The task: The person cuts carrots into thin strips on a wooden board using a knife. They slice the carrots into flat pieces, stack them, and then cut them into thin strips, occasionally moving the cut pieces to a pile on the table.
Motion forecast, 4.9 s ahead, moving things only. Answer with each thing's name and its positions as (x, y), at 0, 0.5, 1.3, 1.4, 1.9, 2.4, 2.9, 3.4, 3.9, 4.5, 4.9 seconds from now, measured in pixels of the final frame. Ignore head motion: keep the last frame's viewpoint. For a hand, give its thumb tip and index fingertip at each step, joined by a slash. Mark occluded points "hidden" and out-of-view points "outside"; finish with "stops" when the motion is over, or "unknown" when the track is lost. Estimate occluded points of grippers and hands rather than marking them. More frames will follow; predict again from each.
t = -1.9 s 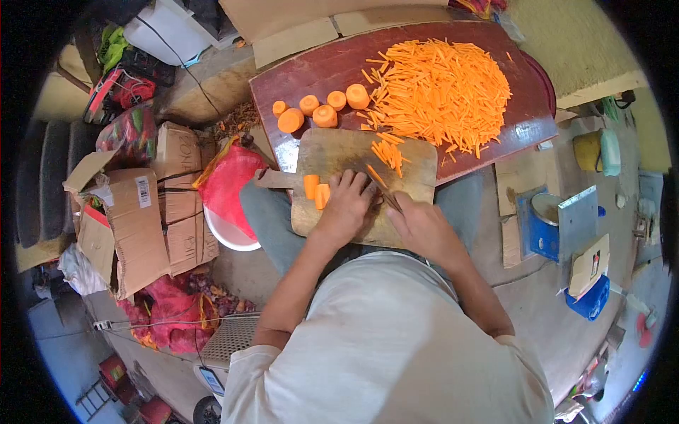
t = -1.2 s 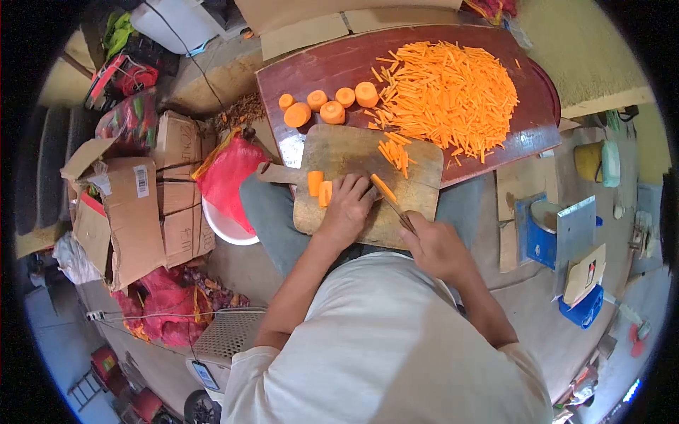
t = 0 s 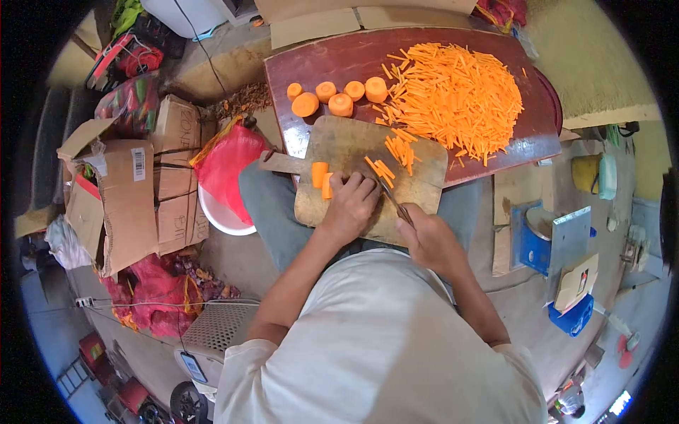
kitchen knife: (392, 199) (383, 185) (401, 170) (396, 186) (400, 197) (385, 185) (382, 184) (385, 194) (382, 196) stops
flat carrot slice: (327, 187) (327, 187) (331, 185) (333, 185) (372, 171) (371, 171) (369, 172) (368, 176) stops
left hand: (375, 201)/(378, 189) (375, 201)/(378, 189) (328, 204)/(333, 174) (328, 204)/(336, 174) (374, 189)/(373, 174) (368, 193)/(374, 177) (363, 191)/(371, 176) (361, 192)/(367, 178) stops
right hand: (397, 220)/(403, 215) (392, 204)/(398, 199) (410, 194)/(415, 191) (405, 206)/(410, 202) (406, 216)/(412, 211) (391, 204)/(401, 200) (386, 201)/(396, 198) (387, 213)/(399, 207) (386, 218)/(397, 209) (383, 211)/(392, 202) (381, 211)/(390, 205)

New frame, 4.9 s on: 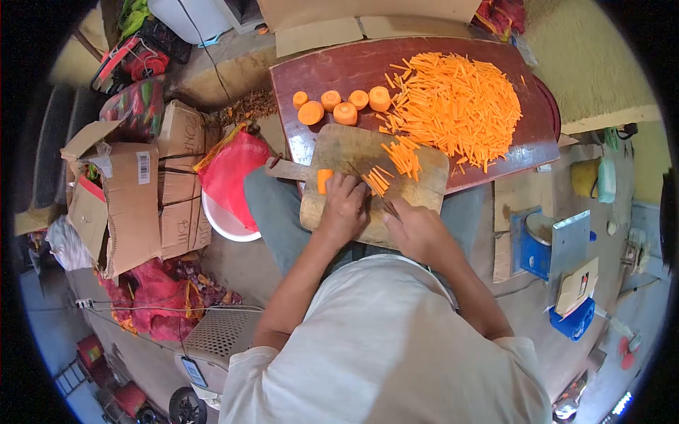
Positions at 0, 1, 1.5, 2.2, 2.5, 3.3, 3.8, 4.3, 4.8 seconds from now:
kitchen knife: (382, 199) (379, 188) (387, 204) (396, 195) (399, 193) (391, 194) (391, 200) (388, 198) (375, 182)
flat carrot slice: (324, 180) (324, 180) (331, 187) (342, 195) (372, 187) (378, 187) (381, 192) stops
left hand: (363, 200)/(367, 187) (364, 201)/(367, 189) (341, 193)/(339, 174) (344, 207)/(350, 180) (373, 195)/(374, 174) (371, 199)/(373, 186) (370, 205)/(374, 189) stops
right hand: (385, 216)/(394, 211) (383, 207)/(391, 201) (402, 224)/(409, 223) (405, 219)/(411, 217) (408, 218)/(414, 217) (403, 218)/(407, 213) (398, 224)/(407, 218) (395, 216)/(402, 211) (383, 205)/(390, 196)

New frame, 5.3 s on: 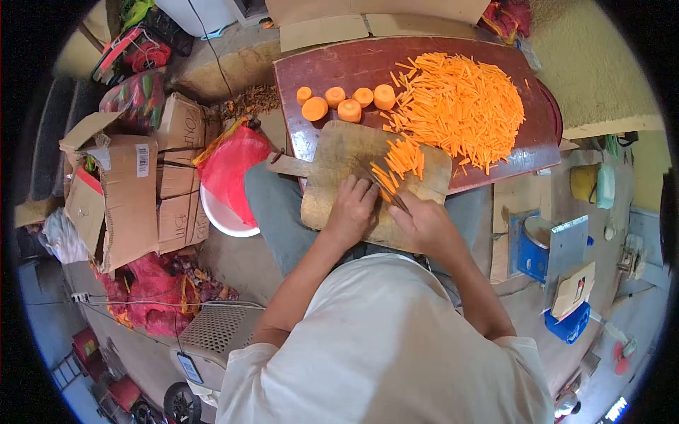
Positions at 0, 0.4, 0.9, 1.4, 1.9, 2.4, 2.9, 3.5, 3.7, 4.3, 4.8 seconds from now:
kitchen knife: (386, 191) (390, 197) (387, 199) (389, 204) (406, 193) (413, 191) (397, 204) (383, 208) (389, 203) (398, 196) (402, 201)
thick carrot chunk: (363, 96) (363, 96) (363, 96) (363, 96) (363, 96) (363, 96) (363, 96) (363, 97) (363, 95) (354, 171) (364, 177)
left hand: (373, 206)/(376, 187) (372, 208)/(375, 190) (372, 204)/(372, 194) (366, 190)/(366, 188) (380, 169)/(375, 156) (409, 154)/(408, 128) (369, 137)/(364, 124) (368, 105)/(364, 81) (365, 104)/(367, 85) (354, 189)/(353, 164) (373, 190)/(366, 167)
right hand: (393, 211)/(401, 206) (396, 214)/(401, 209) (395, 220)/(402, 213) (407, 229)/(413, 230) (423, 221)/(430, 213) (433, 225)/(436, 214) (413, 238)/(418, 221) (402, 242)/(405, 221) (408, 238)/(410, 219) (415, 226)/(415, 212) (415, 232)/(414, 208)

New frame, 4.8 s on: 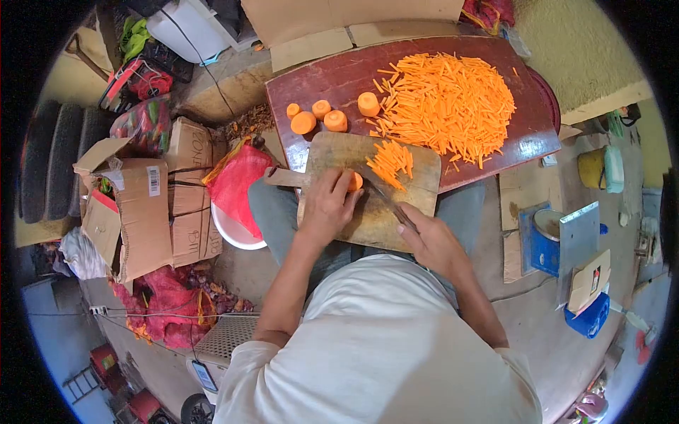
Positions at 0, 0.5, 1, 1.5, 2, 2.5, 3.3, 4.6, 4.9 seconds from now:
kitchen knife: (387, 200) (389, 201) (385, 199) (378, 190) (376, 191) (361, 176) (360, 184) (364, 192) (356, 190)
left hand: (360, 193)/(351, 172) (361, 198)/(357, 182) (359, 199)/(358, 182) (355, 201)/(356, 184) (351, 204)/(357, 183) (350, 207)/(354, 188) (351, 210)/(356, 185) (347, 205)/(350, 189) (348, 204)/(350, 190)
right hand: (402, 230)/(400, 207) (406, 230)/(404, 208) (399, 224)/(398, 206) (399, 219)/(398, 203) (394, 221)/(393, 203) (382, 203)/(380, 188) (372, 211)/(375, 197) (382, 220)/(383, 202) (372, 219)/(372, 200)

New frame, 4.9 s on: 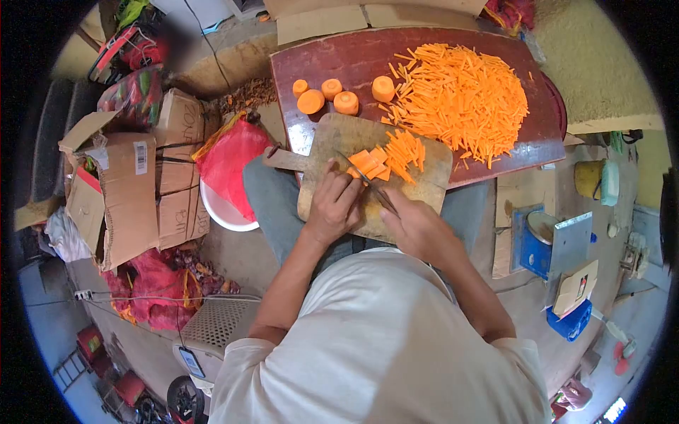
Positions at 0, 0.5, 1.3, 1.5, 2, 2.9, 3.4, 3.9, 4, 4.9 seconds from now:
kitchen knife: (368, 182) (372, 184) (368, 186) (358, 179) (370, 190) (364, 184) (359, 176) (371, 195) (370, 195) (414, 180)
left hand: (356, 194)/(360, 181) (357, 190)/(357, 181) (350, 196)/(355, 182) (351, 194)/(355, 182) (351, 194)/(354, 183) (347, 198)/(353, 183) (349, 188)/(349, 182) (353, 188)/(350, 186) (351, 189)/(350, 186) (379, 193)/(367, 155)
right hand: (383, 215)/(384, 194) (393, 220)/(393, 198) (388, 219)/(390, 201) (369, 207)/(374, 192) (390, 225)/(390, 203) (388, 218)/(386, 199) (379, 209)/(376, 187) (385, 227)/(387, 204) (386, 226)/(387, 207) (429, 212)/(425, 190)

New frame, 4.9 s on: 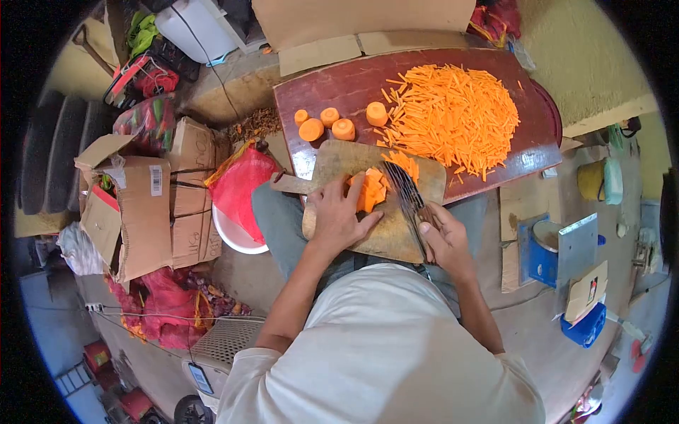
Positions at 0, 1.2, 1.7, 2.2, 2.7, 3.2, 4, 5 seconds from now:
kitchen knife: (406, 196) (395, 227) (400, 217) (403, 188) (396, 190) (395, 219) (395, 219) (384, 216)
bunch of flat carrot slices: (370, 190) (352, 160) (347, 162) (345, 167) stops
flat carrot slice: hidden hidden hidden (364, 210) (376, 203) (381, 199) (379, 202) (373, 205)
left hand: (376, 211)/(362, 176) (359, 171)/(352, 148) (358, 163)/(347, 141) (370, 213)/(366, 195) (374, 215)/(372, 200) (376, 225)/(379, 205) (375, 221)/(378, 206) (369, 224)/(373, 210)
right hand: (422, 225)/(418, 205) (418, 260)/(420, 242) (418, 248)/(416, 234) (421, 211)/(418, 204) (416, 221)/(415, 195) (413, 259)/(410, 227) (408, 248)/(404, 224) (398, 242)/(392, 218)

